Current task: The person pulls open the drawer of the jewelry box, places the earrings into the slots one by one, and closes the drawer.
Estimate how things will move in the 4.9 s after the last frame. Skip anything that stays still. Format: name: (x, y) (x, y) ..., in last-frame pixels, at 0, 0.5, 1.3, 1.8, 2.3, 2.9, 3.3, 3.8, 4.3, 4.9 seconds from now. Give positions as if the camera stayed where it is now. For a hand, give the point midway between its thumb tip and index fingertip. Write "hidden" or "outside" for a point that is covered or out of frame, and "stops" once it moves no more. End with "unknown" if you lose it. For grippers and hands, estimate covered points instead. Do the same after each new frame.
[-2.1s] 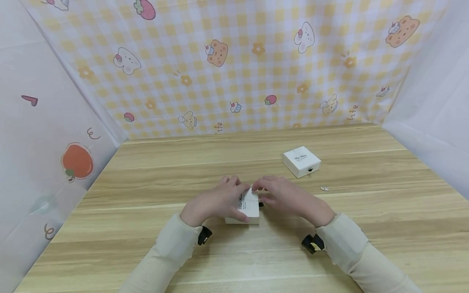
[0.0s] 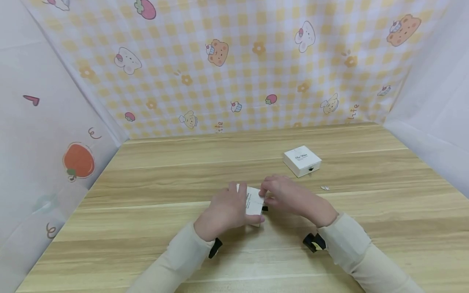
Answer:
white square jewelry box: (251, 203) (251, 200) (250, 193) (247, 189) (247, 186) (247, 180) (248, 175) stops
left hand: (251, 206) (250, 205) (246, 197) (241, 191) (242, 187) (242, 181) (242, 176) (241, 173) stops
right hand: (262, 201) (263, 201) (263, 199) (261, 199) (259, 195) (260, 188) (260, 183) (259, 179) stops

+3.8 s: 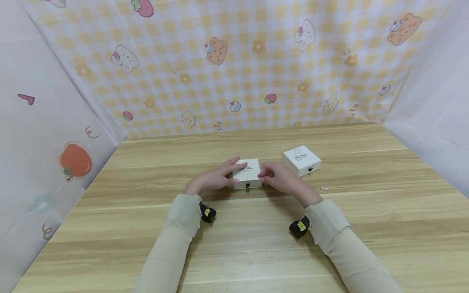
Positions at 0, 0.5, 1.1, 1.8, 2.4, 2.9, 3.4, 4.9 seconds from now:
white square jewelry box: (302, 160) (302, 160) (302, 160) (302, 160) (302, 160) (300, 160) (300, 160) (292, 161)
left hand: (240, 173) (240, 172) (240, 172) (240, 171) (244, 168) (253, 173) (267, 178) (269, 175)
right hand: (258, 179) (257, 179) (257, 179) (257, 178) (283, 158) (298, 158) (300, 159) (293, 157)

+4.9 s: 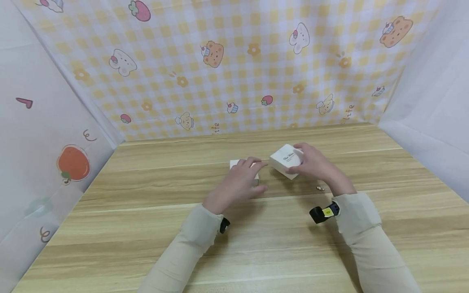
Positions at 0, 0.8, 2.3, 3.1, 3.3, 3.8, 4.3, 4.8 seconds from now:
white square jewelry box: (287, 161) (268, 173) (265, 186) (260, 204) (258, 205) (253, 209) (247, 211) (246, 212)
left hand: (266, 175) (261, 171) (260, 187) (255, 204) (254, 206) (248, 211) (239, 214) (238, 215)
right hand: (290, 158) (271, 170) (266, 186) (261, 203) (260, 204) (258, 207) (252, 211) (250, 212)

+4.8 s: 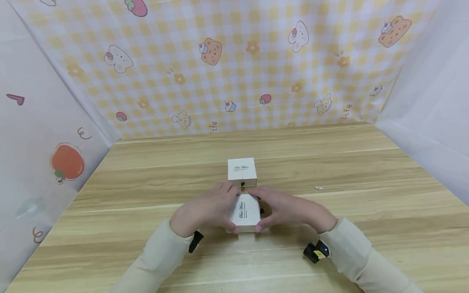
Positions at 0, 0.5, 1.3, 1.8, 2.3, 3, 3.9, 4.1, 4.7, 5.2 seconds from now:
left hand: (236, 214) (246, 212) stops
right hand: (248, 211) (249, 210) (258, 207) (260, 216) (260, 215) (260, 214) (264, 213) (265, 213) (269, 212) (273, 212)

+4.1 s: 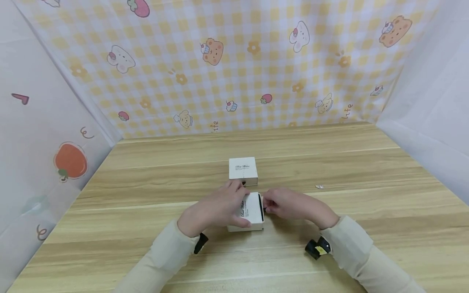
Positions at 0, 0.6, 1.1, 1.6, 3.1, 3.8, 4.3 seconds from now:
white box drawer with black lining: (262, 211) (263, 210) (265, 210) (267, 210) (274, 209) (279, 210) (279, 210)
right hand: (266, 212) (270, 211) (273, 211) (277, 211) (295, 211) (300, 211) (299, 212)

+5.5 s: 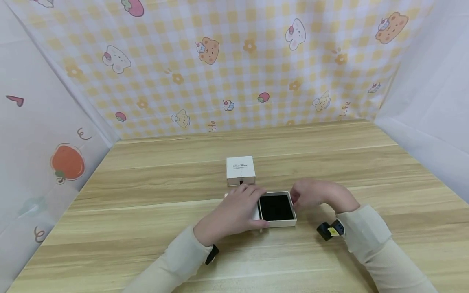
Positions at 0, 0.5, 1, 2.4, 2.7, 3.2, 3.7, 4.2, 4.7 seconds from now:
right hand: (295, 210) (295, 210) (298, 209) (321, 183) (319, 187) (318, 188) (318, 189) (318, 188) (308, 183)

